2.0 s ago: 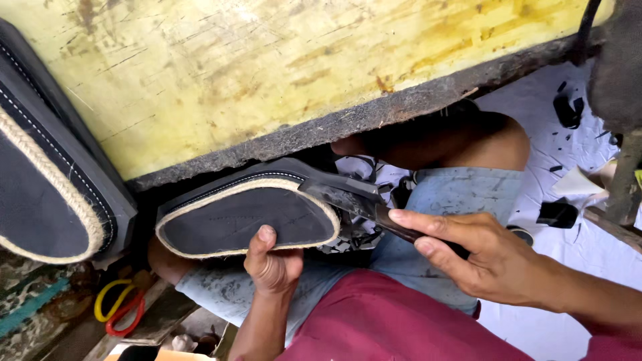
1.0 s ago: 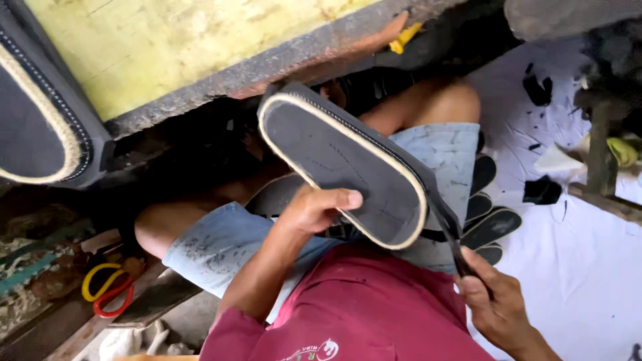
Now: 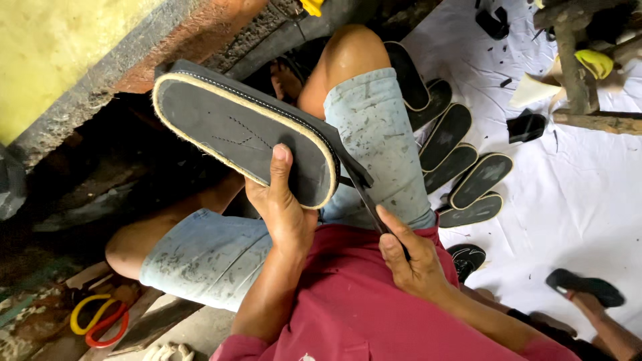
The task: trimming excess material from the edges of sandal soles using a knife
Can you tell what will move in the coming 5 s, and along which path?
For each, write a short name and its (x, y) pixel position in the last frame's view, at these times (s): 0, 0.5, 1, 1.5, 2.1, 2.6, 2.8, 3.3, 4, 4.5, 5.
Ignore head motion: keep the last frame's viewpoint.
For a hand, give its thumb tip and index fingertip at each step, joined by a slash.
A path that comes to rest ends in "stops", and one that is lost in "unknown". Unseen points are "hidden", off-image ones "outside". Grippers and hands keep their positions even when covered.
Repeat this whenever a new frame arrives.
black sandal sole with rope trim: (247, 136) (239, 138) (237, 141) (234, 144) (231, 147) (228, 155) (228, 158) (223, 155) (219, 157) stops
dark-handled trimming knife: (373, 210) (371, 211) (368, 210) (366, 211) (361, 209) (355, 211) (352, 212) (354, 220) (346, 213) (342, 212) (339, 209)
left hand: (280, 148)/(266, 133) (276, 154)/(260, 138) (272, 159)/(256, 141) (270, 165)/(257, 144) (267, 168)/(250, 146) (262, 182)/(208, 156) (251, 185)/(187, 164) (247, 184)/(190, 163) (242, 186)/(186, 164) stops
right hand: (386, 240)/(380, 209) (386, 242)/(379, 210) (385, 241)/(377, 209) (383, 241)/(373, 209) (379, 236)/(366, 205) (373, 240)/(361, 209) (370, 242)/(359, 210) (374, 249)/(363, 217) (365, 246)/(354, 216) (360, 241)/(350, 212) (357, 238)/(348, 209)

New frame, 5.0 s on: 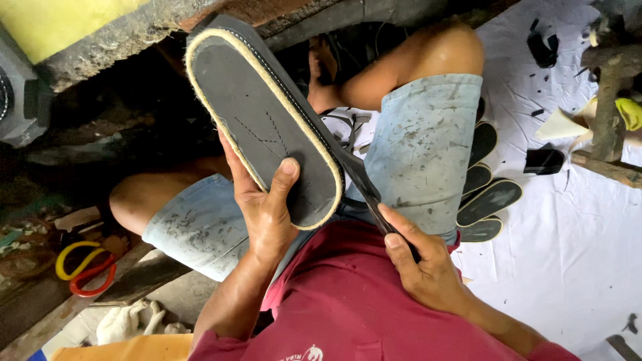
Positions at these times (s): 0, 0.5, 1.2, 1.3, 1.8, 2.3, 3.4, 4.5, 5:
black sandal sole with rope trim: (266, 124) (264, 126) (265, 131) (267, 136) (262, 132) (264, 133) (264, 134) (276, 134) (273, 138)
dark-handled trimming knife: (374, 207) (371, 203) (366, 196) (369, 203) (359, 189) (349, 173) (326, 140) (336, 129) (333, 120)
left hand: (289, 163)/(222, 126) (286, 163)/(222, 126) (284, 167)/(225, 130) (283, 165)/(222, 127) (280, 165)/(219, 128) (283, 163)/(221, 127) (276, 161)/(215, 119) (279, 138)/(222, 97) (275, 142)/(219, 99)
right hand: (390, 241)/(382, 208) (390, 237)/(379, 205) (384, 231)/(373, 201) (387, 232)/(377, 200) (377, 222)/(367, 191) (367, 202)/(357, 174) (339, 163)/(330, 133) (352, 162)/(347, 132) (352, 154)/(345, 124)

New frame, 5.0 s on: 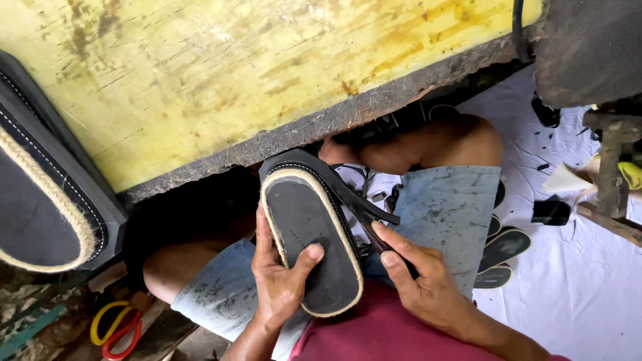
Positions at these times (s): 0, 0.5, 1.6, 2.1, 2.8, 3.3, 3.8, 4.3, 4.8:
black sandal sole with rope trim: (312, 239) (303, 240) (284, 246) (274, 249) (251, 222) (247, 213) (245, 213) (243, 214) (240, 217)
dark-handled trimming knife: (367, 223) (368, 221) (365, 206) (362, 208) (360, 230) (358, 233) (363, 228) (369, 219) (369, 206)
left hand: (316, 247)/(262, 199) (308, 251)/(262, 199) (286, 259)/(249, 202) (266, 268)/(243, 202) (260, 248)/(267, 220) (259, 228)/(257, 208) (264, 229)/(265, 240) (263, 228)/(260, 233) (261, 234)/(253, 232)
right hand: (386, 258)/(378, 225) (391, 256)/(379, 222) (399, 239)/(377, 206) (398, 241)/(373, 208) (374, 262)/(363, 231) (370, 268)/(363, 231) (379, 264)/(371, 229) (392, 251)/(378, 216) (404, 236)/(380, 201)

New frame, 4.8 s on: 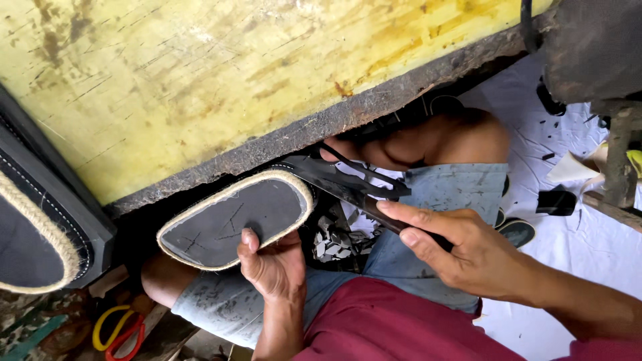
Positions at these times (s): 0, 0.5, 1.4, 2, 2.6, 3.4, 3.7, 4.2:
black sandal sole with rope trim: (236, 219) (224, 243) (257, 303) (254, 308) (254, 303) outside (240, 329) (262, 285)
dark-handled trimming knife: (369, 205) (360, 230) (376, 317) (371, 339) (355, 347) (358, 292) (358, 292) (355, 282)
left hand: (257, 235)/(249, 233) (248, 262)/(237, 253) (287, 313)/(285, 287) (286, 323)/(284, 290) (294, 321)/(289, 292) outside (219, 332)/(229, 308) (248, 261)/(235, 261)
right hand: (406, 236)/(380, 200) (399, 261)/(372, 227) (398, 353)/(389, 320) outside/(382, 343) outside/(359, 346) (368, 327)/(361, 291) (359, 324)/(360, 290) (361, 309)/(356, 285)

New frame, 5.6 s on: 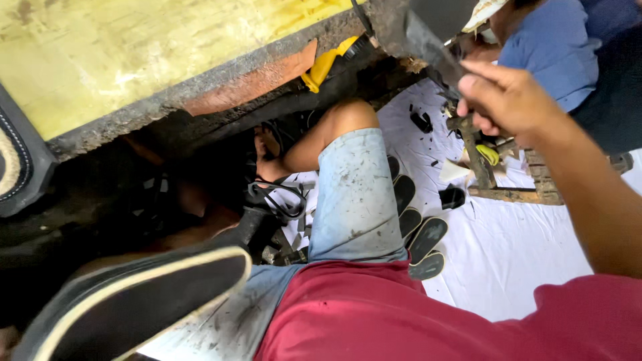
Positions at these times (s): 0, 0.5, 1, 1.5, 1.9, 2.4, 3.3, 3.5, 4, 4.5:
black sandal sole with rope trim: hidden (249, 262) (254, 173) (262, 165) (261, 166) (259, 165) (262, 163) (262, 168) (258, 162) (255, 165)
dark-handled trimming knife: (448, 66) (436, 126) (390, 245) (374, 257) (372, 258) (367, 257) (365, 246) (367, 250) (365, 249) (362, 246)
right hand: (469, 78)/(463, 57) (445, 139)/(442, 114) (413, 268)/(394, 242) (398, 280)/(383, 256) (393, 281)/(379, 255) (389, 279)/(375, 255) (385, 270)/(372, 248) (387, 274)/(373, 250) (386, 272)/(373, 247) (381, 270)/(369, 246)

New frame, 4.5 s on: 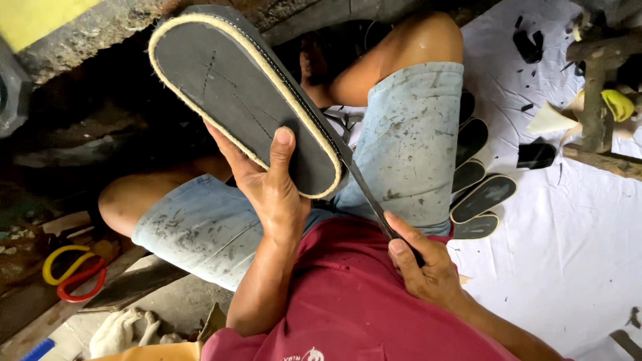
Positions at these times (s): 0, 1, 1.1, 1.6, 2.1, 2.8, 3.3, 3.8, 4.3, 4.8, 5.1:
black sandal sole with rope trim: (247, 103) (258, 122) (254, 121) (268, 109) (268, 105) (266, 102) (266, 108) (265, 107) stops
dark-handled trimming knife: (380, 213) (371, 210) (374, 208) (388, 210) (389, 213) (386, 208) (385, 210) (386, 210) (383, 204) (374, 192) (367, 183)
left hand: (281, 132)/(207, 115) (267, 142)/(212, 120) (275, 148)/(216, 127) (290, 138)/(226, 116) (296, 129)/(229, 109) (298, 129)/(227, 112) (293, 128)/(222, 108) (295, 131)/(223, 108) (294, 129)/(218, 108) stops
right hand: (396, 245)/(389, 214) (390, 240)/(382, 208) (393, 241)/(385, 211) (400, 240)/(395, 208) (404, 245)/(398, 215) (401, 238)/(395, 209) (402, 242)/(395, 210) (403, 244)/(395, 212) (398, 237)/(391, 207) (390, 223)/(382, 194) (384, 213)/(375, 182)

